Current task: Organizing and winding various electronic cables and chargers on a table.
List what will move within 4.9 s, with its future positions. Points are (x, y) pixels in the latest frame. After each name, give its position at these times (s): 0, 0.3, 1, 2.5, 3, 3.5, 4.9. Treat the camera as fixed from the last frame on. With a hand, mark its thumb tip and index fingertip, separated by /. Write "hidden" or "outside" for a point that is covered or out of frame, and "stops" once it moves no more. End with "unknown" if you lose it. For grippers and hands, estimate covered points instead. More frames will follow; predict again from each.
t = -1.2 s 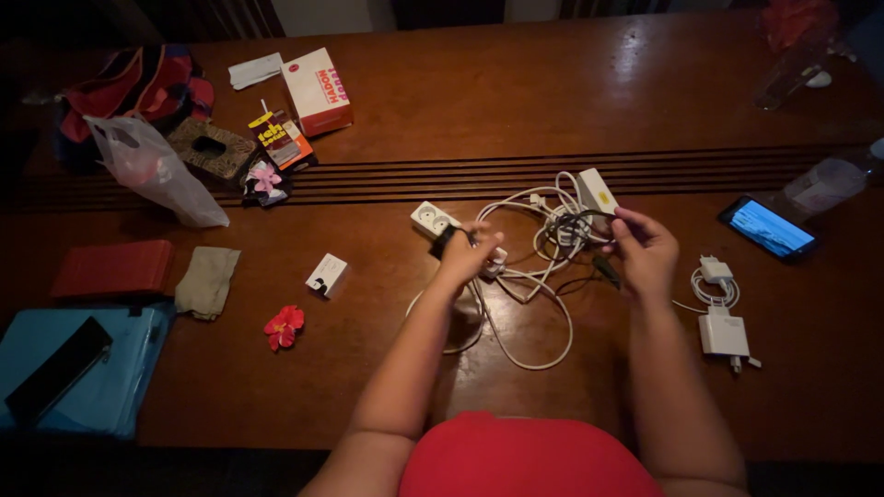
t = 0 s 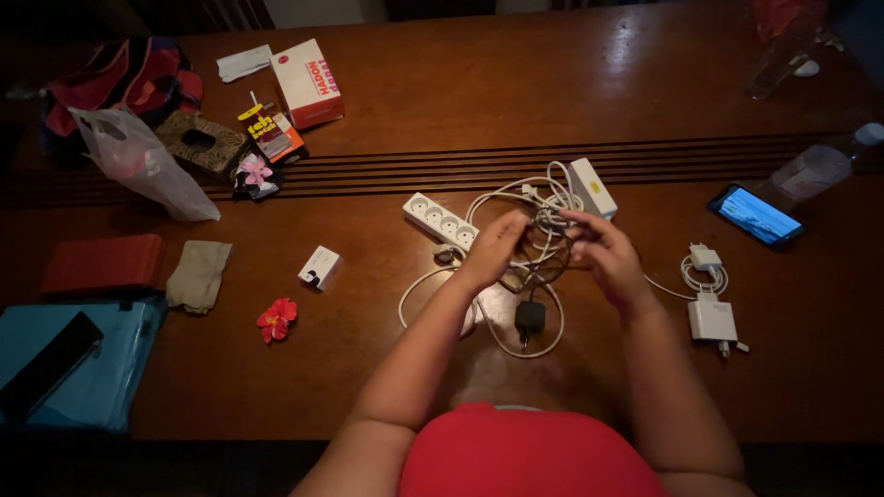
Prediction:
left hand: (518, 218)/(528, 233) (515, 217)/(511, 230) (525, 221)/(520, 214) (486, 215)/(471, 176) (542, 260)/(558, 249) (529, 248)/(538, 237) (438, 179)/(442, 186)
right hand: (576, 253)/(564, 215) (582, 226)/(579, 215) (562, 225)/(563, 219) (559, 240)/(542, 262) (561, 240)/(552, 250) (558, 240)/(548, 254) (574, 238)/(577, 237)

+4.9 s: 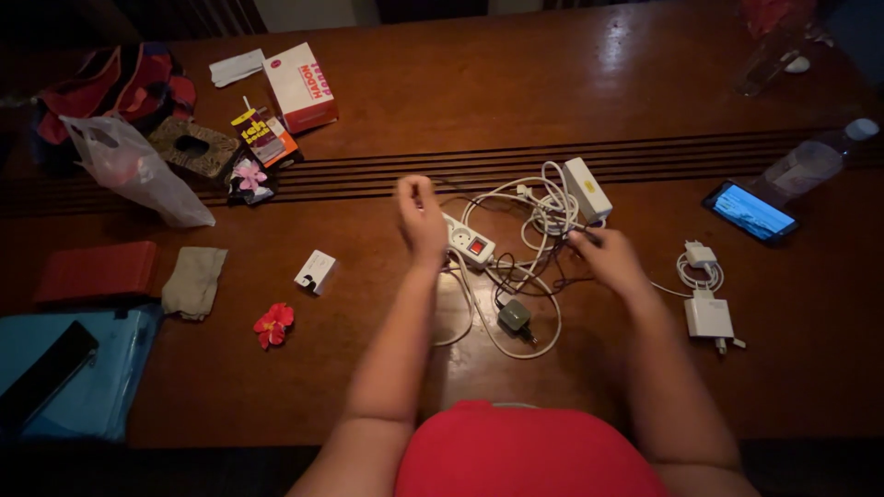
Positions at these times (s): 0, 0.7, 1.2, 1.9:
left hand: (432, 180)/(436, 187) (433, 195)/(443, 187) (396, 209)/(402, 212) (373, 168)/(383, 142)
right hand: (569, 236)/(573, 235) (590, 218)/(576, 229) (658, 202)/(631, 197) (574, 257)/(583, 227)

